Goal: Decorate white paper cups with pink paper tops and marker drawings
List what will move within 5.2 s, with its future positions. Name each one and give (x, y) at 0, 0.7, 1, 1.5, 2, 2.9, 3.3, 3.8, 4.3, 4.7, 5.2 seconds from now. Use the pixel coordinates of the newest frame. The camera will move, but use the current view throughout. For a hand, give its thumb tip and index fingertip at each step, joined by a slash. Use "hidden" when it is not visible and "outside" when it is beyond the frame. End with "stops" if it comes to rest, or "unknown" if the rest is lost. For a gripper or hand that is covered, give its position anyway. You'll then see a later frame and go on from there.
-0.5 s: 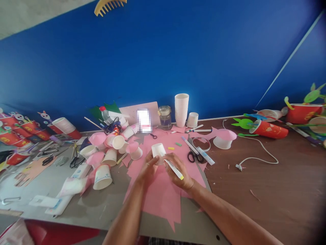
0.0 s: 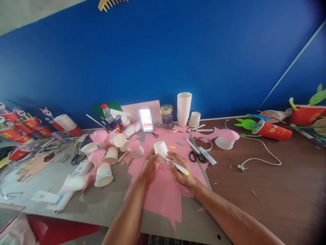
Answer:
white marker with yellow end: (178, 167) (178, 165) (178, 166) (180, 163) (179, 162) (181, 157) (184, 155) (176, 170) (174, 169) stops
left hand: (161, 155)/(163, 150) (161, 154)/(163, 149) (160, 154)/(163, 149) (160, 154)/(162, 147) (160, 154)/(164, 148) (153, 151)/(154, 148) (152, 150)/(153, 147) (153, 151)/(155, 145) (156, 152)/(158, 148) stops
right hand: (169, 161)/(166, 159) (170, 161)/(166, 158) (170, 161)/(167, 160) (171, 159)/(169, 159) (170, 158)/(169, 157) (176, 155)/(174, 157) (177, 152)/(176, 153) (167, 164)/(162, 159) stops

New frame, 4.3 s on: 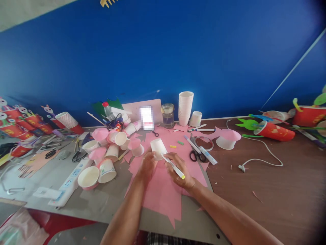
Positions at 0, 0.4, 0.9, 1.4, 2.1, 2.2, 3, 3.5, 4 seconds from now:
white paper cup: (159, 148) (159, 149) (159, 148) (159, 149) (155, 148) (155, 147) (155, 147) (163, 161) (156, 152)
white marker with yellow end: (175, 168) (175, 168) (174, 168) (174, 168) (178, 157) (177, 156) (173, 153) (173, 149) (164, 149)
left hand: (156, 151)/(159, 146) (156, 152)/(158, 147) (157, 152)/(156, 146) (157, 152)/(158, 145) (153, 148)/(154, 146) (150, 147)/(152, 146) (150, 147)/(153, 144) (154, 156)/(164, 153) (149, 150)/(157, 148)
right hand: (167, 163)/(163, 157) (167, 163)/(163, 157) (167, 163)/(163, 157) (167, 163)/(163, 157) (174, 155)/(173, 145) unknown

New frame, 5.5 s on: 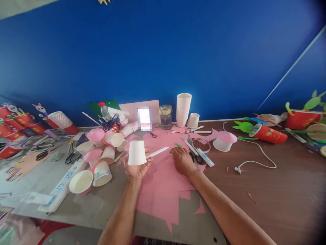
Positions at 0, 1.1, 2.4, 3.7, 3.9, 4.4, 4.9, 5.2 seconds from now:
white paper cup: (137, 153) (139, 154) (140, 155) (147, 153) (148, 153) (149, 153) (148, 152) (145, 148)
white marker with yellow end: (157, 152) (162, 154) (163, 154) (165, 155) (165, 154) (164, 155) (165, 155) (177, 142)
yellow marker cap: hidden (177, 145) (174, 150) (174, 150) (174, 150) (174, 151) (174, 151) (189, 143)
left hand: (130, 151)/(141, 145) (132, 152)/(144, 146) (134, 152)/(146, 147) (141, 151)/(151, 147) (142, 151)/(152, 147) (143, 150)/(151, 148) (142, 150)/(152, 147) (138, 148)/(146, 143)
right hand: (174, 154)/(170, 154) (179, 145)/(180, 145) (174, 149)/(176, 150) (172, 150)/(171, 153) (171, 150)/(171, 152) (170, 150)/(171, 153) (170, 150)/(171, 153) (183, 142)/(182, 141)

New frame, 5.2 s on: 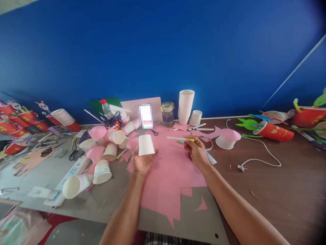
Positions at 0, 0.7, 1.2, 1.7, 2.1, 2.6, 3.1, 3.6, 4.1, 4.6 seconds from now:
white paper cup: (146, 145) (151, 145) (155, 147) (158, 148) (158, 149) (158, 149) (160, 148) (156, 148) (160, 152) (164, 156)
white marker with yellow end: (179, 139) (169, 148) stops
yellow marker cap: (191, 140) (173, 153) stops
thin tape ring: (205, 144) (205, 144) (205, 144) hidden hidden hidden (192, 141) (189, 142) stops
left hand: (140, 145)/(148, 140) (143, 145)/(148, 140) (150, 148)/(150, 142) (154, 149)/(154, 143) (154, 149)/(155, 143) (154, 149)/(154, 143) (154, 149)/(155, 144) (152, 149)/(151, 143) unknown
right hand: (185, 140)/(184, 138) (180, 147)/(176, 143) (181, 147)/(178, 146) (192, 143)/(192, 136) (197, 145)/(194, 143) (195, 142)/(193, 137) (186, 146)/(180, 144) (173, 152)/(170, 146) (176, 153)/(173, 151) (175, 153)/(173, 153)

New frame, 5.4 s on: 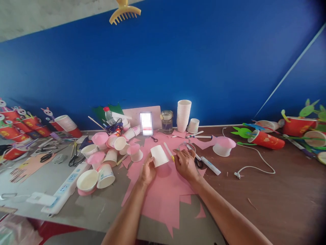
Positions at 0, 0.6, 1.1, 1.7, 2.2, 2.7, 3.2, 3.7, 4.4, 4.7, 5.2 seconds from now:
white paper cup: (159, 156) (161, 157) (163, 157) (163, 158) (165, 158) stops
white marker with blue end: (190, 148) (190, 148) (189, 149) (189, 150) (191, 150) (171, 157) (167, 164) (168, 163) (181, 148) (185, 143) (186, 151)
blue marker cap: hidden hidden hidden (185, 145) (176, 148) (164, 152) (162, 163) (163, 162) (145, 152) hidden hidden
thin tape ring: (187, 150) (187, 150) (182, 155) stops
right hand: (177, 155)/(173, 152) (188, 149)/(188, 142) (186, 148)/(186, 144) (189, 153)/(190, 153) (191, 153)/(192, 149) (175, 159)/(171, 159) (169, 165)/(164, 164) (168, 165)/(167, 169) (181, 150)/(176, 148) (183, 149)/(177, 145) (179, 153)/(181, 146)

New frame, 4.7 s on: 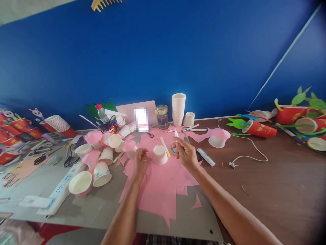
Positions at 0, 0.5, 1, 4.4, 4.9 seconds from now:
white paper cup: (160, 154) (162, 154) (156, 147) hidden (153, 148)
white marker with blue end: (177, 137) (177, 146) (169, 151) (169, 166) (169, 166)
left hand: (147, 153)/(147, 152) (159, 163)/(156, 150) (153, 151)/(157, 148) unknown
right hand: (177, 143)/(172, 139) (175, 147)/(176, 140) (167, 155)/(168, 144) (165, 163)/(159, 155) (165, 163)/(160, 156)

